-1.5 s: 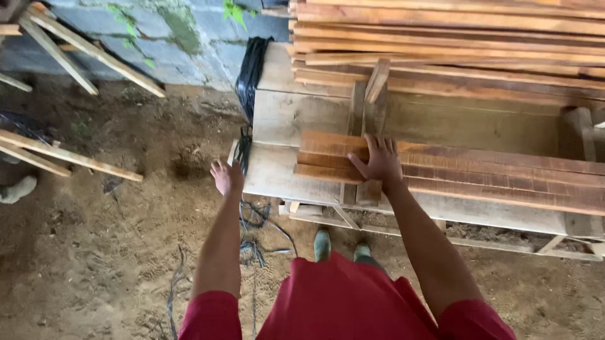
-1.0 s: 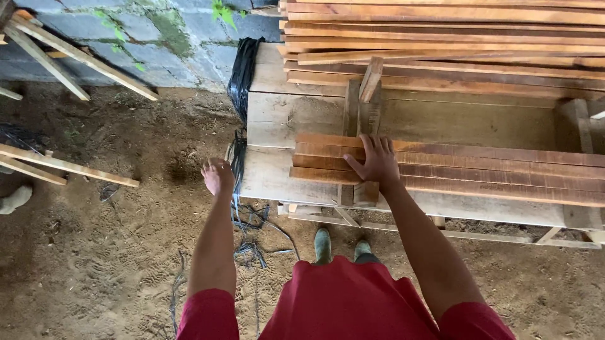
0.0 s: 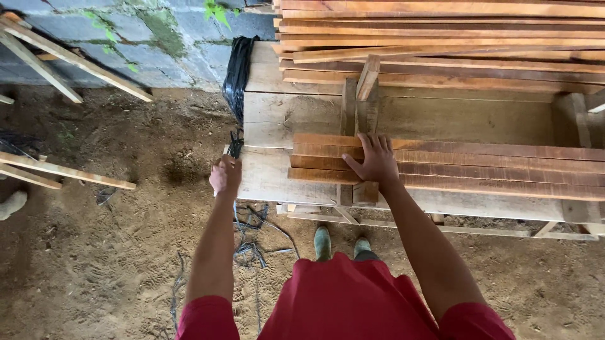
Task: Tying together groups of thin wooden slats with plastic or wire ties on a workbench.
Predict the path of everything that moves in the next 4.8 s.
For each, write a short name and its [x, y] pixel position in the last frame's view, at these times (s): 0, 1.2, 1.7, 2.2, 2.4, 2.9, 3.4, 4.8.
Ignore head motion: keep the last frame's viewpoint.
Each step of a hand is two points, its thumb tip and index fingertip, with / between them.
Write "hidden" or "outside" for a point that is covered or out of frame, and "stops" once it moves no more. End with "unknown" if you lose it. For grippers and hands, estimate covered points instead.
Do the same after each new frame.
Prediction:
black plastic tie strip: [233, 153] [251, 123] [320, 119] [279, 144] [276, 147] [327, 188] [334, 171] [338, 139]
left hand: [237, 161]/[234, 165] [260, 118]/[266, 115] [295, 153]/[302, 157] [244, 194]/[250, 194] [247, 200]/[245, 197] [317, 202]/[322, 201] [336, 165]/[343, 161] [351, 124]/[349, 132]
right hand: [344, 157]/[359, 135] [344, 123]/[342, 132] [357, 67]/[346, 79] [336, 65]/[328, 70] [316, 89]/[316, 90] [354, 95]/[353, 99] [348, 102]/[341, 107] [346, 110]/[349, 117]

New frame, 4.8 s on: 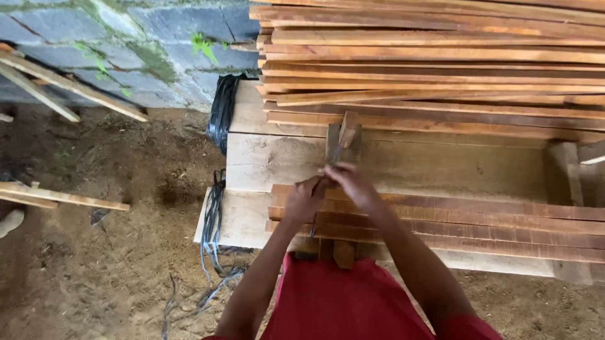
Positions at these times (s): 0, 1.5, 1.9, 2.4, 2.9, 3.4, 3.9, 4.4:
black plastic tie strip: [317, 194] [318, 209] [318, 205] [312, 194] [320, 199] [317, 205] [313, 205] [315, 194]
left hand: [329, 180]/[327, 186] [305, 173]/[317, 185] [309, 195]/[313, 214] [314, 195]/[322, 215] [319, 216]/[316, 197] [313, 192]/[316, 190] [311, 193]/[317, 196] [319, 192]/[320, 212]
right hand: [324, 166]/[330, 167] [329, 143]/[327, 155] [305, 155]/[310, 167] [302, 168]/[307, 173] [306, 148]/[308, 162] [323, 149]/[327, 156] [295, 162]/[304, 170] [299, 171]/[305, 177]

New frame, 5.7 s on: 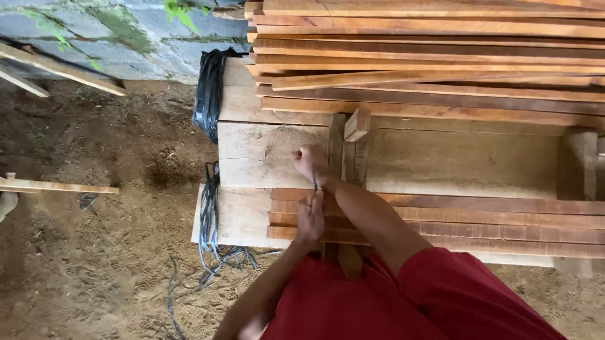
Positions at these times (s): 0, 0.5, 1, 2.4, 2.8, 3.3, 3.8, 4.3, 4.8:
black plastic tie strip: [316, 189] [317, 203] [317, 200] [316, 200] [316, 200] [314, 200] [319, 203] [317, 205] [317, 198]
left hand: [320, 193]/[323, 211] [321, 178]/[314, 192] [316, 159]/[313, 169] [317, 180]/[312, 179] [316, 178]/[312, 177] [313, 173]/[312, 173] [318, 180]/[319, 179] [321, 183]/[321, 175] [322, 182]/[318, 179]
right hand: [295, 153]/[302, 159] [328, 135]/[336, 155] [334, 197]/[326, 193] [327, 198]/[319, 190] [328, 197]/[317, 187] [334, 206]/[320, 200] [336, 191]/[334, 197] [306, 151]/[313, 165] [318, 176]/[327, 161]

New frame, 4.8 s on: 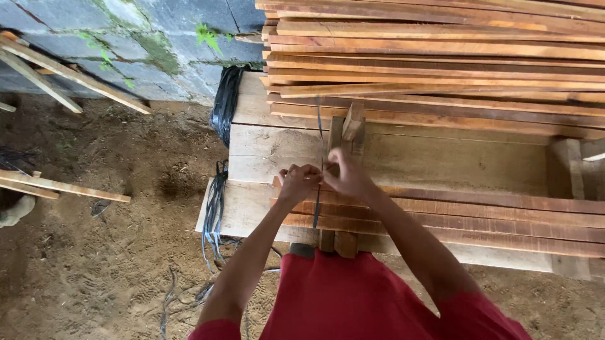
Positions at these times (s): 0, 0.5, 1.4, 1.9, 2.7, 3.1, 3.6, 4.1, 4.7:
left hand: [325, 178]/[321, 176] [327, 175]/[320, 177] [320, 180]/[318, 175] [318, 177]/[314, 171] [324, 184]/[320, 178] [315, 181]/[314, 182] [318, 191]/[315, 192] [309, 188]/[306, 172] [299, 220]/[300, 199]
right hand: [321, 171]/[330, 157] [321, 186]/[325, 173] [322, 176]/[323, 176] [324, 177]/[324, 184] [326, 173]/[325, 180] [328, 177]/[326, 175] [327, 170]/[328, 169] [327, 177]/[323, 165] [353, 202]/[348, 189]

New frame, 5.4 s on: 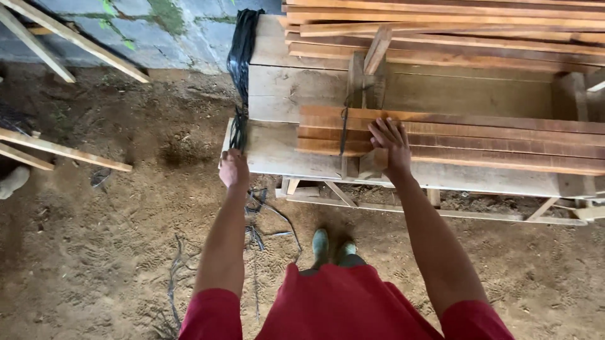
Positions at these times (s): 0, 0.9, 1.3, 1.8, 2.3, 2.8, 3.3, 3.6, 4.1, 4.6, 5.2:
black plastic tie strip: [236, 142] [349, 141] [456, 126] [517, 113] outside [515, 107] [513, 117] [509, 120] [500, 124] [541, 150] outside
left hand: [245, 156]/[238, 157] [349, 128]/[343, 120] [429, 111]/[427, 104] [521, 111]/[521, 107] [524, 111]/[533, 111] [523, 173]/[537, 130] [523, 168]/[545, 127] [510, 204]/[521, 194] [505, 178]/[501, 172] [519, 187]/[536, 177] [572, 183]/[586, 177]
right hand: [370, 139]/[367, 124] [352, 157]/[357, 128] [481, 140]/[471, 137] [533, 129]/[522, 108] outside [535, 110]/[531, 113] [532, 121]/[529, 115] [529, 122]/[523, 121] [526, 123]/[521, 126] [534, 113]/[530, 113] outside

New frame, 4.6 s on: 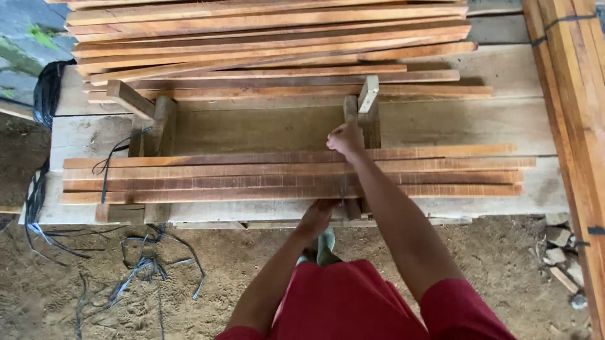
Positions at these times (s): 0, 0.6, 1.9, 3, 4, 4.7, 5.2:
black plastic tie strip: [343, 175] [350, 183] [335, 155] [338, 161] [334, 156] [328, 163] [337, 163]
left hand: [329, 212]/[342, 201] [338, 212]/[347, 206] [340, 138]/[332, 151] [323, 146]/[329, 153] [336, 153]/[335, 174] [327, 166]/[331, 168] [327, 163]/[331, 162]
right hand: [330, 140]/[329, 140] [365, 143]/[348, 142] [339, 141]/[338, 134] [353, 132]/[351, 136] [325, 116]/[331, 126] [314, 132]/[321, 139] [335, 127]/[331, 134]

